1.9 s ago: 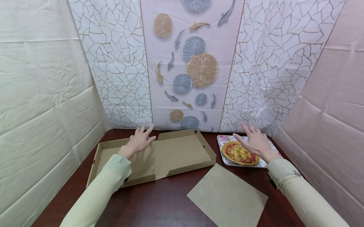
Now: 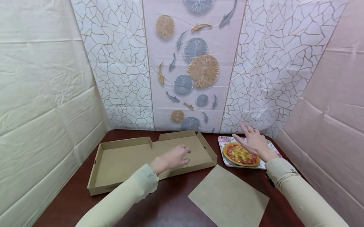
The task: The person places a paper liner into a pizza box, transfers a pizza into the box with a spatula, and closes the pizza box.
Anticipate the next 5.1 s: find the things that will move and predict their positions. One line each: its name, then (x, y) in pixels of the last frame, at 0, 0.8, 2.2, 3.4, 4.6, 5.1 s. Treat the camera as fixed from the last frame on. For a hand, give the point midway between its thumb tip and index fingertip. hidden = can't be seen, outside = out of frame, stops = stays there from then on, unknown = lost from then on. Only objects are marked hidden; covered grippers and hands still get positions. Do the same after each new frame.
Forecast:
left hand: (194, 155) (201, 177) (206, 178) (207, 181) (208, 175) (207, 173)
right hand: (240, 129) (239, 130) (239, 130) (239, 131) (242, 136) (241, 131)

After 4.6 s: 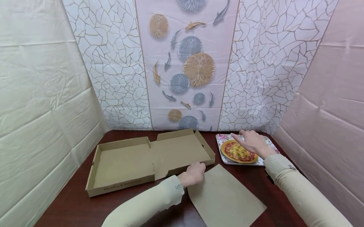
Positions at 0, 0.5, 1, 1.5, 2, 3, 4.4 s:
brown paper liner sheet: (226, 198) (226, 197) (225, 195) (217, 188) (210, 182) (194, 171) (176, 170)
left hand: (205, 173) (204, 171) (200, 169) (196, 164) (189, 160) (176, 151) (162, 148)

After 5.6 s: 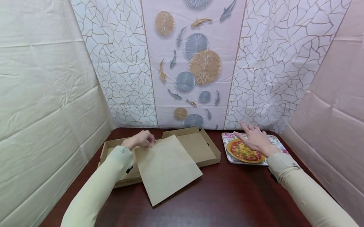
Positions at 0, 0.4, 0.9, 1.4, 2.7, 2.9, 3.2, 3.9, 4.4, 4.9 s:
brown paper liner sheet: (167, 168) (164, 166) (158, 163) (152, 162) (143, 159) (140, 159) (138, 157) (135, 157) stops
left hand: (155, 145) (152, 144) (146, 143) (141, 141) (139, 138) (138, 137) (136, 136) (134, 135) (132, 136) (131, 140)

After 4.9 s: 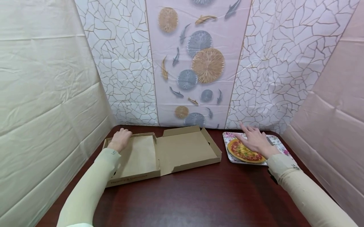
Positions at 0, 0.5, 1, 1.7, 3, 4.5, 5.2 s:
left hand: (132, 137) (136, 151) (142, 154) (143, 155) (158, 124) (158, 131) unknown
right hand: (240, 128) (240, 129) (240, 129) (240, 130) (245, 128) (267, 139) (271, 145)

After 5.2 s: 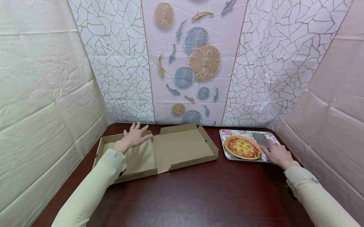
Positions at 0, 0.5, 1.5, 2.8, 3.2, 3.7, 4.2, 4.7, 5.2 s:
right hand: (267, 142) (269, 145) (277, 153) (280, 154) (279, 156) (278, 153) (277, 152) (273, 150) (269, 149)

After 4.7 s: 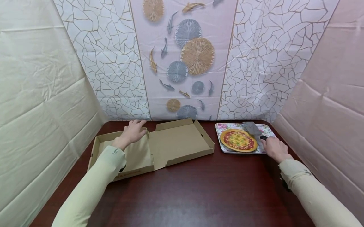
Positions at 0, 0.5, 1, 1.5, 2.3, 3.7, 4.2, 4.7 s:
metal spatula with black handle: (255, 132) (251, 131) (249, 129) (246, 128) (242, 127) (236, 127) (232, 126) (229, 126)
left hand: (151, 125) (151, 125) (152, 126) (152, 126) (154, 125) (161, 126) (162, 127) (164, 127)
right hand: (268, 143) (265, 141) (262, 140) (260, 140) (257, 138) (250, 135) (248, 134) (245, 135)

